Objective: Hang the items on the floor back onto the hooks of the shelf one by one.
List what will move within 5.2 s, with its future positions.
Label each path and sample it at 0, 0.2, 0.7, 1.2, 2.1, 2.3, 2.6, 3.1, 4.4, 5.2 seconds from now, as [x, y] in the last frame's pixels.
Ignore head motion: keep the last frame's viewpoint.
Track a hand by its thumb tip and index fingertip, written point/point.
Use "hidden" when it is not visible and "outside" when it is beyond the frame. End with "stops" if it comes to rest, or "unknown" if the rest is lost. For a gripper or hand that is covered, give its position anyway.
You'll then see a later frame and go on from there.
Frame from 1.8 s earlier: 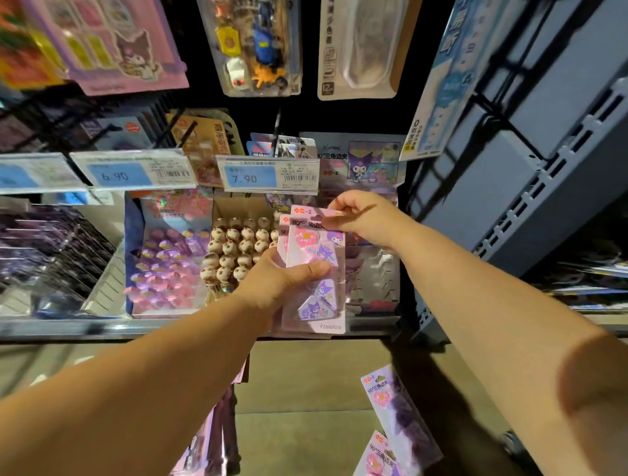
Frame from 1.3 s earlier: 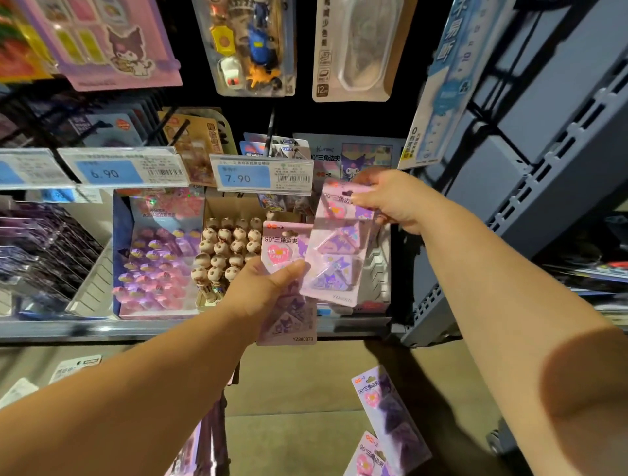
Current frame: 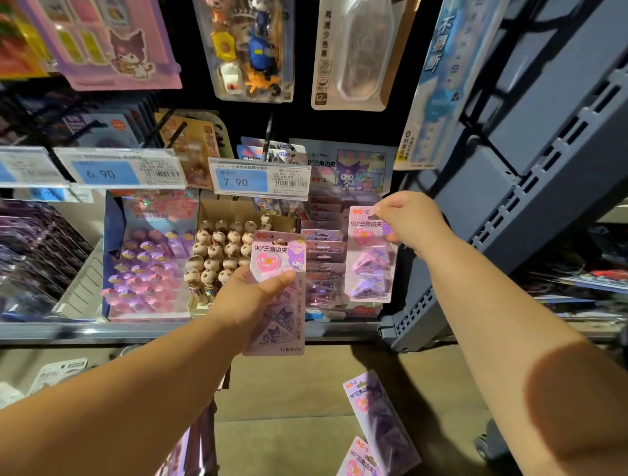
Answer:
pink triangle clip pack: [370, 254] [380, 245] [363, 224] [359, 229] [359, 238] [351, 233] stops
pink triangle clip pack: [277, 296] [278, 297] [282, 297] [280, 293] [285, 290] [289, 292] [310, 285] [378, 252] [361, 235] [361, 237]
left hand: [294, 273]/[289, 266] [296, 272]/[291, 266] [305, 269]/[297, 265] [304, 270]/[295, 268] [300, 271]/[301, 266] [303, 269]/[306, 264] [323, 274]/[322, 262] [315, 270]/[313, 250] [315, 282]/[320, 254] [313, 287]/[320, 254]
right hand: [375, 204]/[372, 212] [394, 196]/[382, 197] [383, 196]/[369, 200] [378, 212]/[366, 213] [366, 216]/[368, 214] [347, 200]/[350, 207] [318, 239]/[314, 226] [385, 207]/[373, 201] [374, 208]/[367, 212] [376, 215]/[370, 218]

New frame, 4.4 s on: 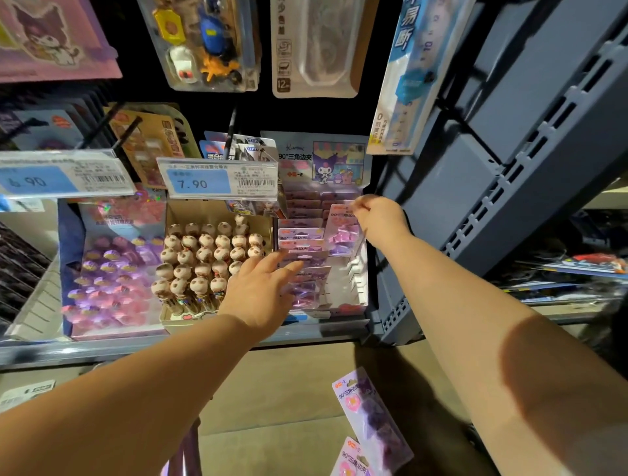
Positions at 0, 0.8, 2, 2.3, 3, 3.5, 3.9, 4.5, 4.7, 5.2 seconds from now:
pink triangle clip pack: [342, 232] [343, 233] [341, 244] stops
purple triangle clip pack: [372, 420] [372, 420] [372, 420] [372, 420] [362, 433] [359, 415] [332, 425] [315, 431] [261, 422] [217, 439]
pink triangle clip pack: [350, 462] [350, 462] [350, 462] [350, 462] [350, 462] [350, 462] [350, 462] [350, 462] [350, 462] outside
left hand: [295, 284]/[300, 254] [294, 290]/[300, 254] [296, 292]/[302, 254] [294, 291]/[303, 253] [287, 421]/[294, 375] outside/[254, 465] outside/[286, 446] [287, 461]/[282, 442] [274, 427]/[275, 443] [239, 445]/[233, 456]
right hand: [354, 202]/[347, 207] [357, 210]/[351, 213] [349, 220]/[350, 224] [343, 224]/[347, 221] [343, 410]/[356, 408] [355, 455]/[392, 431] [358, 448]/[370, 436] [314, 451]/[342, 442] [262, 451]/[283, 436] outside

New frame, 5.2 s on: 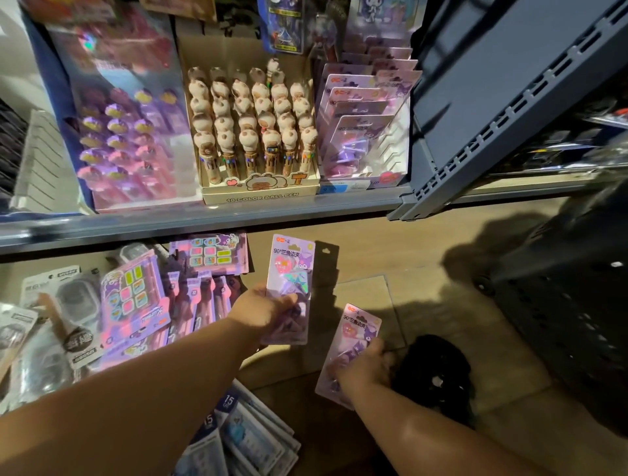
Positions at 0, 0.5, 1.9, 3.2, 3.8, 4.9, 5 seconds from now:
purple triangle clip pack: [289, 290] [257, 289] [26, 254] [311, 178] [344, 142] [361, 112] [357, 113]
pink triangle clip pack: [348, 355] [330, 304] [257, 187] [414, 142] [412, 91] [387, 96] [386, 94]
left hand: [301, 297]/[296, 307] [271, 295]/[267, 298] [196, 228]/[201, 193] [315, 194]/[315, 189] [335, 163]/[331, 161] [338, 140]/[336, 144] [334, 141]/[334, 144]
right hand: [329, 366]/[370, 340] [311, 314]/[337, 295] [220, 126]/[221, 131] [476, 87]/[463, 100] [473, 41]/[455, 60] [437, 53]/[423, 71] [438, 51]/[425, 68]

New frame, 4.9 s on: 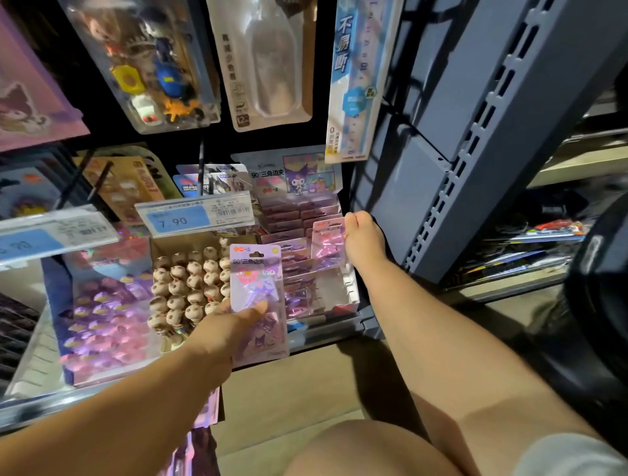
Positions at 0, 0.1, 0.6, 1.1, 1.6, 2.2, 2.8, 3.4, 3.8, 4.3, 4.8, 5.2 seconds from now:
purple triangle clip pack: [258, 303] [256, 302] [263, 302] [261, 303] [262, 299] [266, 298] [265, 299] [259, 295] [262, 297] [277, 292] [317, 282] [343, 264]
pink triangle clip pack: [329, 241] [327, 241] [330, 242] [330, 242] [330, 241] [323, 246] [326, 243] [325, 245] [327, 253] [326, 255] hidden hidden
left hand: [266, 306]/[270, 305] [265, 306]/[270, 304] [274, 305]/[276, 301] [270, 306]/[271, 303] [271, 304]/[274, 300] [275, 304]/[275, 297] [276, 305]/[274, 296] [270, 301]/[271, 294] [273, 300]/[273, 296] [286, 298]/[286, 290] [322, 291]/[309, 290] [290, 273]/[288, 261]
right hand: [351, 215]/[345, 227] [351, 213]/[346, 225] [352, 212]/[345, 220] [353, 213]/[345, 220] [355, 213]/[348, 219] [339, 215]/[334, 221] [345, 216]/[340, 219] [339, 213]/[334, 219] [342, 222]/[337, 226] [339, 219]/[339, 221] [325, 237]/[322, 232] [345, 221]/[335, 217]

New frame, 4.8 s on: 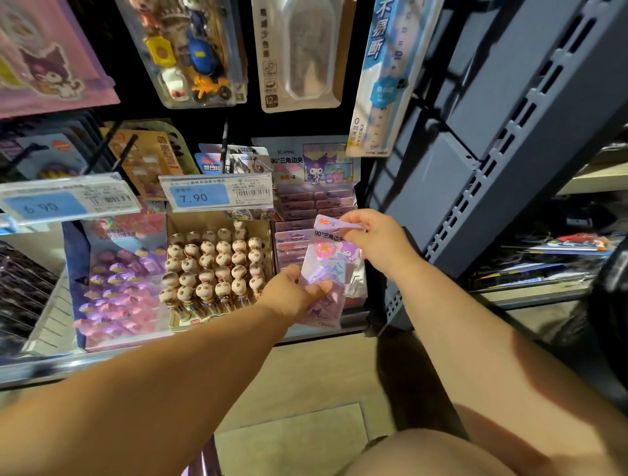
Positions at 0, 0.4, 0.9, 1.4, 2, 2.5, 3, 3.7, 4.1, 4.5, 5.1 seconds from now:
purple triangle clip pack: [327, 272] [354, 256] [345, 239] [343, 243] [345, 244] [347, 244] [341, 248] [342, 258] [338, 272] hidden hidden
left hand: [331, 282]/[318, 279] [300, 261]/[299, 249] [293, 255]/[293, 250] [292, 255]/[294, 252] [294, 257]/[293, 255] [292, 258]/[292, 254] [293, 256]/[293, 253] [294, 256]/[295, 253] [251, 312]/[253, 300] [107, 459]/[115, 453] outside/[94, 454]
right hand: [339, 227]/[336, 222] [361, 213]/[351, 209] [360, 209]/[352, 209] [355, 214]/[347, 215] [358, 216]/[349, 215] [362, 219]/[354, 218] [351, 222]/[343, 222] [350, 233]/[344, 232] [333, 228]/[332, 232] [171, 403]/[177, 401] [188, 398]/[200, 403]

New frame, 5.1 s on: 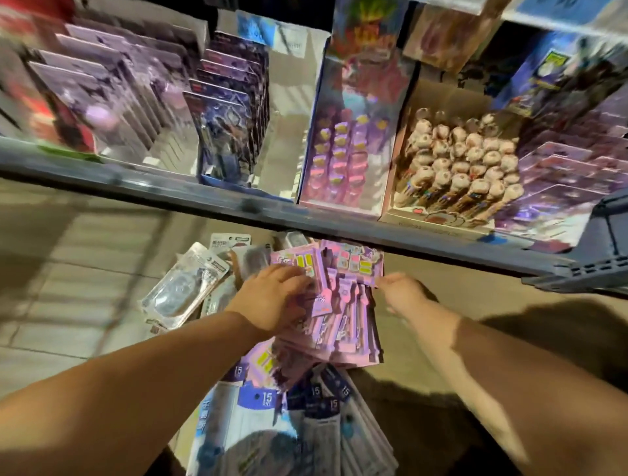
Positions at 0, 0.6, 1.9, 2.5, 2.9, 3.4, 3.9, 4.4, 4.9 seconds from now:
pink Kuromi eraser pack: [353, 262] [352, 262] [338, 284] [305, 280] [305, 280] [311, 277] [321, 281] [333, 279] [348, 209]
stack of pink Kuromi eraser packs: [302, 280] [302, 282] [295, 300] [302, 325] [303, 325] [304, 328] [316, 332] [326, 337] [349, 296]
left hand: [299, 315]/[301, 295] [299, 304]/[311, 275] [306, 287]/[302, 281] [301, 287]/[275, 271] [302, 289]/[281, 273] [307, 296]/[286, 266] [312, 298]/[304, 269] [326, 266]/[322, 264] [334, 191]/[342, 199]
right hand: [375, 279]/[377, 286] [359, 269]/[389, 275] [325, 309]/[366, 287] [320, 283]/[352, 287] [306, 280]/[337, 293] [300, 284]/[336, 289] [315, 301]/[344, 279] [331, 307]/[341, 270] [353, 237]/[357, 198]

